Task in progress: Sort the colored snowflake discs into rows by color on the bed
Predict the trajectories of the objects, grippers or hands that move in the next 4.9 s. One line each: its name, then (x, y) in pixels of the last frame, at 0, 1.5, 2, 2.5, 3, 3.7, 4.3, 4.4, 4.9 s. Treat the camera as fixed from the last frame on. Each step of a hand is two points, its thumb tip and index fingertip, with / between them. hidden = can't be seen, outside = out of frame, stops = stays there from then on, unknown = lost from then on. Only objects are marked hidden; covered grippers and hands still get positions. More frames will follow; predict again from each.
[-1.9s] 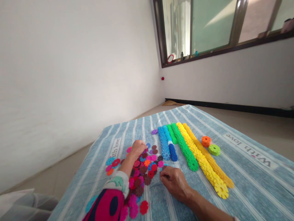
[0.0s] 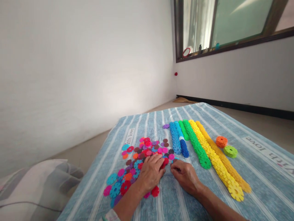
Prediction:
small blue snowflake disc: hidden hidden (151, 150) (153, 145) (178, 150) stops
left hand: (164, 170)/(166, 161) (155, 151)/(154, 149) (154, 153)/(153, 149) (151, 148)/(153, 146) (174, 150)/(176, 152) (149, 149)/(152, 151) (153, 145)/(157, 142) (154, 146)/(158, 142) (160, 145)/(162, 142)
right hand: (174, 169)/(172, 175) (175, 166)/(172, 168) (169, 176)/(164, 169) (177, 171)/(171, 173) (177, 175)/(170, 177) stops

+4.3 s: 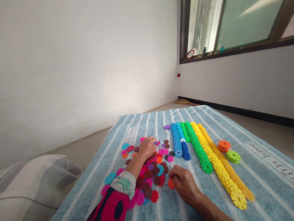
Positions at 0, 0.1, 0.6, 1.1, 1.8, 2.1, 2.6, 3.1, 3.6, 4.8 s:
small purple snowflake disc: (158, 144) (158, 144) (161, 142) (163, 143) (163, 144) (160, 144) (162, 143) (165, 127) (168, 126) (168, 128)
left hand: (154, 146)/(157, 142) (154, 146)/(158, 143) (161, 146)/(163, 143) (163, 148)/(163, 147) (162, 147)/(163, 146) (160, 146)/(161, 145) (160, 144)/(161, 148) (163, 131)/(166, 130) (167, 127)/(170, 126) (158, 133)/(160, 134)

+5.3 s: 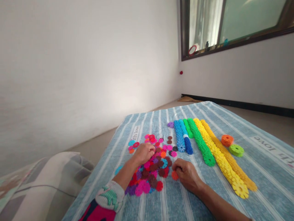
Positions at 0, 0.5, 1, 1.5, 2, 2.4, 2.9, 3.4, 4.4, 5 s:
light blue snowflake disc: (164, 163) (164, 163) (165, 162) (164, 161) (164, 156) (180, 147) stops
left hand: (153, 152)/(153, 156) (154, 161)/(156, 161) (164, 166)/(165, 165) (163, 165)/(163, 162) (164, 154)/(166, 152) (178, 144)/(181, 143) (170, 143)/(172, 143) (176, 152)/(177, 147) (161, 165)/(160, 168) (163, 169)/(164, 167)

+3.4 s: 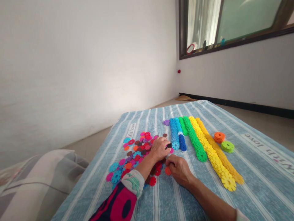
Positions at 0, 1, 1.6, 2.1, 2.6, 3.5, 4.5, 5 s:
blue snowflake disc: hidden hidden hidden (156, 158) (175, 145) (176, 148) stops
left hand: (170, 149)/(171, 145) (154, 162)/(154, 165) (157, 166)/(158, 163) (152, 158)/(156, 157) (170, 144)/(174, 143) (150, 151)/(153, 152) (155, 174)/(154, 171) (163, 182)/(164, 182)
right hand: (172, 165)/(166, 168) (173, 166)/(167, 169) (172, 165)/(167, 169) (173, 166)/(166, 169) (172, 165)/(165, 167) (172, 165)/(166, 169) (173, 167)/(168, 171) (173, 169)/(170, 173)

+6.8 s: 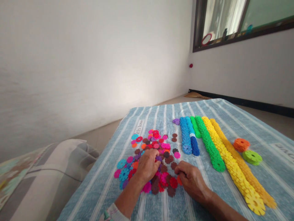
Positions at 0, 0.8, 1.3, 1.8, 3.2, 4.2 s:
small purple snowflake disc: (158, 159) (148, 144) (152, 139) (153, 139) (177, 119) (177, 124)
left hand: (157, 162)/(159, 159) (146, 145)/(149, 143) (150, 141)/(153, 139) (150, 141)/(153, 138) (175, 122)/(176, 121) (136, 165)/(139, 166)

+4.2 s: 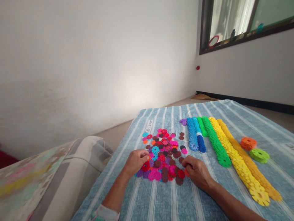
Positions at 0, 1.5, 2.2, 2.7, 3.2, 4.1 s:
turquoise snowflake discs: (155, 150) (152, 147) (153, 155) (154, 156) (154, 156) (153, 148)
left hand: (148, 157)/(150, 158) (151, 147)/(152, 151) (153, 156)/(156, 158) (152, 158)/(155, 158) (152, 161)/(154, 158) (152, 149)/(152, 154)

